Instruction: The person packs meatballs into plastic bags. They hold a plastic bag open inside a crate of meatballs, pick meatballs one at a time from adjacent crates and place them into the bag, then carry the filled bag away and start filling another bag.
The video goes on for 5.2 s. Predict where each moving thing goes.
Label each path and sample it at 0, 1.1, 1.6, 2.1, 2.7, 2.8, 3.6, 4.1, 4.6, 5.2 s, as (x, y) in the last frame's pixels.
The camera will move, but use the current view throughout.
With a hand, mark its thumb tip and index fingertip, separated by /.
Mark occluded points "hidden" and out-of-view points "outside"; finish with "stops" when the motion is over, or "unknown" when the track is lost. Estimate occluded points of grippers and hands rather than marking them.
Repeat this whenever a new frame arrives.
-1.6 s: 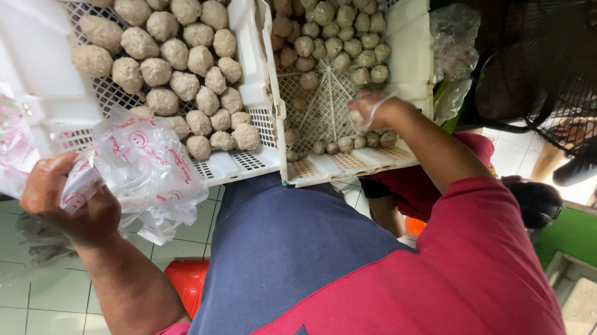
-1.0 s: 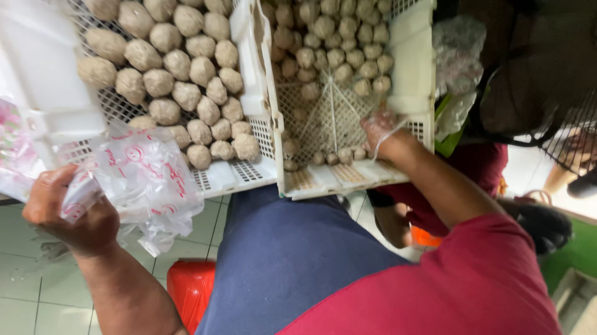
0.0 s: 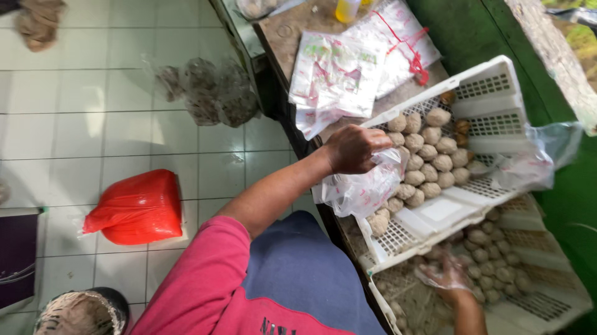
clear plastic bag with red print: (362, 184) (367, 197) (367, 199) (359, 191) (361, 189) (361, 189) (275, 111) (220, 145) (194, 183) (255, 156)
squeeze bottle of yellow oil: (348, 8) (348, 8) (348, 8) (348, 8) (348, 8) (348, 8) (348, 8) (348, 8) outside outside
white crate of large meatballs: (434, 158) (437, 162) (435, 175) (434, 168) (436, 171) (431, 170) (444, 162) stops
left hand: (374, 159)/(385, 149) (387, 169)/(390, 165) (378, 178)/(386, 169) (366, 168)/(376, 161) (362, 170)/(374, 159) (363, 171)/(373, 160) (260, 67)/(274, 76) (212, 119)/(206, 121) (196, 170)/(187, 177) (256, 148)/(251, 150)
right hand: (424, 259)/(449, 235) (433, 290)/(443, 296) (423, 314)/(430, 321) (443, 260)/(466, 257) (440, 230)/(454, 221) (427, 240)/(440, 230) (449, 271)/(467, 276) (351, 24)/(385, 11) (353, 2)/outside (468, 326)/(507, 328)

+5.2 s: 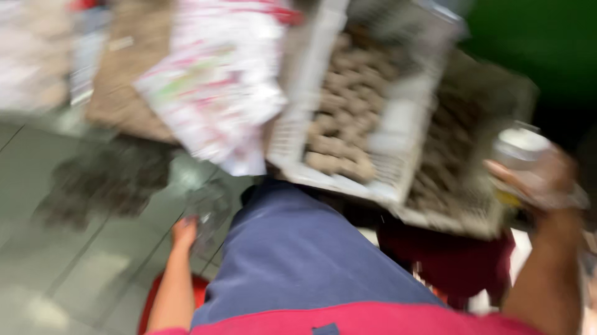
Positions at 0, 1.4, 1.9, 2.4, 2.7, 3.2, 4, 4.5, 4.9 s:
clear plastic bag with red print: (207, 212) (223, 230) (194, 258) (182, 195) (235, 140) (291, 94) (289, 89) (298, 101) (298, 110)
squeeze bottle of yellow oil: (516, 166) (474, 125) (161, 6) (135, 14) (134, 19) stops
white crate of large meatballs: (364, 102) (364, 102) (364, 102) (364, 102) (364, 102) (373, 93) (354, 88) (350, 93) (347, 96)
left hand: (200, 207)/(197, 211) (220, 231)/(219, 235) (170, 242)/(178, 241) (187, 227)/(202, 218) (250, 190)/(260, 181) (331, 132)/(329, 121) (310, 131)/(305, 125) stops
right hand: (470, 186)/(492, 163) (460, 120)/(483, 98) (121, 11)/outside outside (318, 90)/(330, 51) (443, 146)/(461, 132) (404, 191)/(392, 171) (408, 150)/(421, 128) (411, 189)/(399, 173)

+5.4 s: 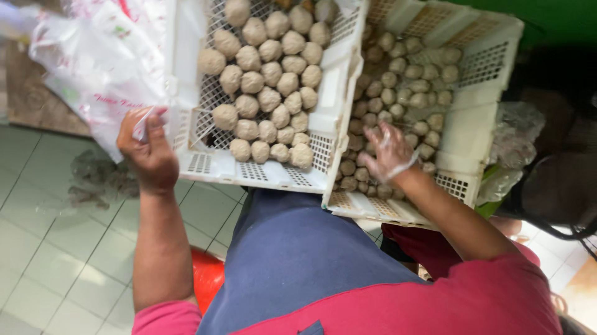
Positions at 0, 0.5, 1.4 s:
clear plastic bag with red print: (104, 79) (105, 98) (107, 94)
left hand: (152, 116)/(163, 113) (166, 116)/(169, 110) (178, 126)/(176, 113)
right hand: (368, 160)/(369, 134) (307, 97)/(310, 70) (257, 77)/(270, 50)

